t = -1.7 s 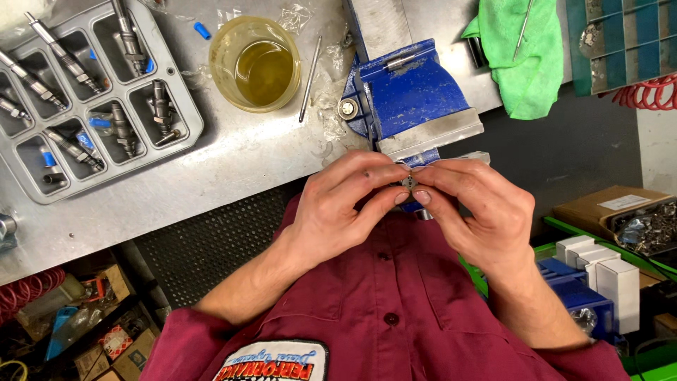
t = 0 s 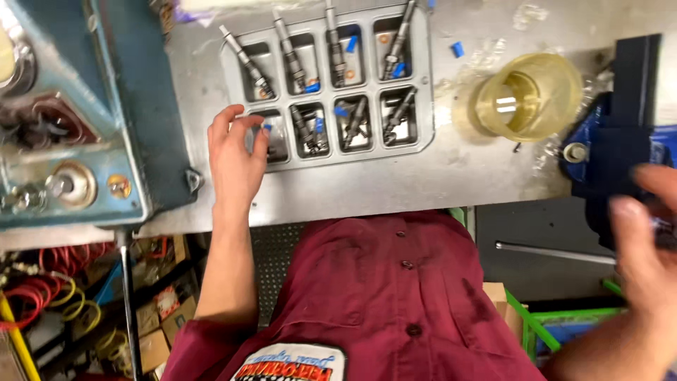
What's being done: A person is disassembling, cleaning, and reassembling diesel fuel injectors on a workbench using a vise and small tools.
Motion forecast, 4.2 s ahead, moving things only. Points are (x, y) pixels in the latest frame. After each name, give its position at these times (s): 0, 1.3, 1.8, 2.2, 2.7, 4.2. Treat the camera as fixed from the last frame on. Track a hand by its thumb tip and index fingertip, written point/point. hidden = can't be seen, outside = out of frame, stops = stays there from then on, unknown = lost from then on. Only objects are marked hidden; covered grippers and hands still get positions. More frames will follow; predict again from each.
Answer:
left hand: (262, 132)/(261, 123) (666, 181)/(668, 176) outside outside outside outside
right hand: (624, 200)/(639, 175) outside outside outside outside outside

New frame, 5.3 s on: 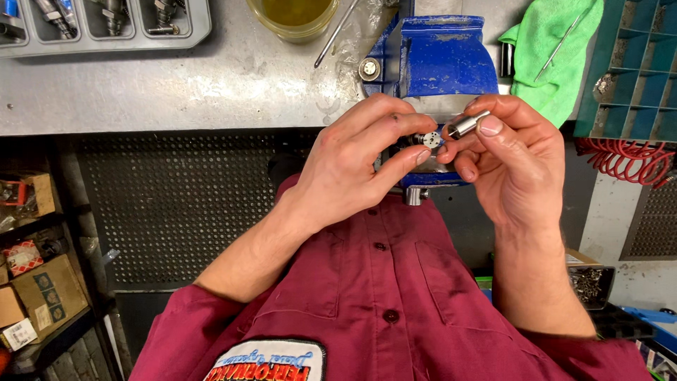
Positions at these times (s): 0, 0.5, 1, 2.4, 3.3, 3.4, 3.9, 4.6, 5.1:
silver injector nozzle: (468, 125) (466, 133) (464, 140) (447, 142) (435, 138) (435, 136) (437, 144) (472, 151) (440, 144)
dark metal nozzle retaining nut: (12, 32) (12, 32) (12, 32) (12, 32) (12, 32) (12, 32) (12, 32) (12, 32) (120, 44)
left hand: (424, 147)/(431, 125) (423, 145)/(430, 127) (425, 143)/(431, 128) (438, 154)/(438, 124) (434, 144)/(428, 128) (433, 142)/(428, 128) (435, 149)/(431, 134) (50, 41)/(46, 11) (12, 24)/outside
right hand: (483, 123)/(473, 114) (480, 133)/(471, 118) (479, 149)/(487, 136) (454, 143)/(447, 136) outside outside outside (468, 156)/(480, 144) (427, 136)/(436, 124)

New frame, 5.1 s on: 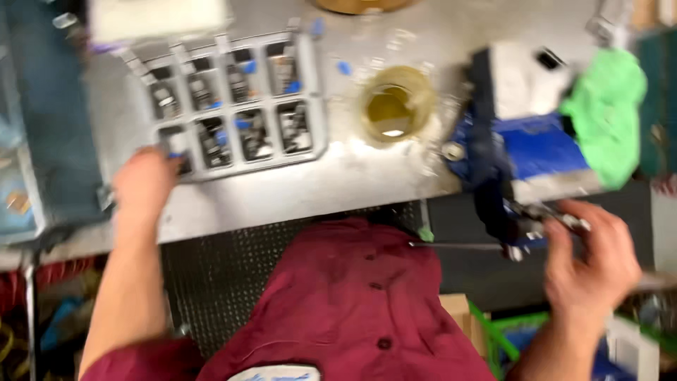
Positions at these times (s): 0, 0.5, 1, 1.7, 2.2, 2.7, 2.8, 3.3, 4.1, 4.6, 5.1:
silver injector nozzle: (571, 222) (588, 225) hidden hidden hidden hidden hidden hidden hidden hidden hidden
dark metal nozzle retaining nut: (288, 173) (526, 191) (629, 228) (616, 224) (614, 219) (581, 221) (568, 219) (576, 220) (572, 222) hidden hidden
left hand: (181, 160)/(160, 166) (500, 189)/(519, 174) (618, 233)/(628, 215) (609, 233)/(607, 211) (572, 224)/(581, 209) (558, 222)/(573, 212) (554, 225)/(568, 208) (557, 222)/(574, 207) (553, 226)/(568, 208) stops
right hand: (556, 216)/(564, 207) (564, 218)/(575, 213) (572, 216)/(582, 214) (573, 218)/(580, 205) (607, 247)/(613, 212) (543, 229)/(625, 244) (566, 247)/(574, 204) (554, 237)/(598, 220) (583, 240)/(579, 213) (615, 248)/(582, 224) (592, 237)/(579, 230)

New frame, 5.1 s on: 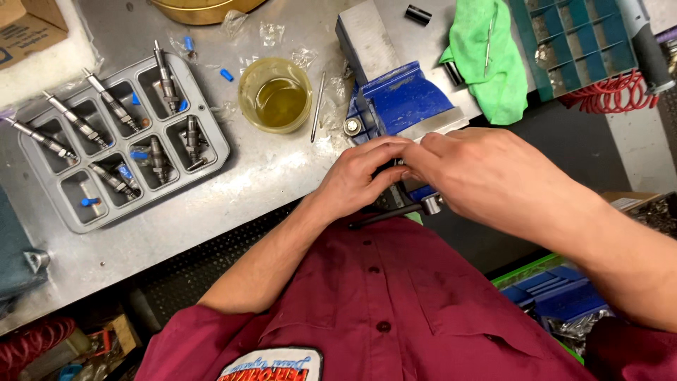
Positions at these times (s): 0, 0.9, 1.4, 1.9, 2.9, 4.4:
dark metal nozzle retaining nut: hidden hidden hidden (417, 158) (413, 165) (430, 151)
left hand: (408, 170)/(414, 150) (419, 172)/(417, 166) (415, 167)/(413, 147) (423, 163)/(421, 147) (436, 165)/(415, 156) (526, 4)/(539, 7)
right hand: (441, 170)/(425, 166) (412, 164)/(428, 157) (425, 166)/(439, 163) (431, 171)/(422, 150) (463, 167)/(433, 135) (574, 51)/outside

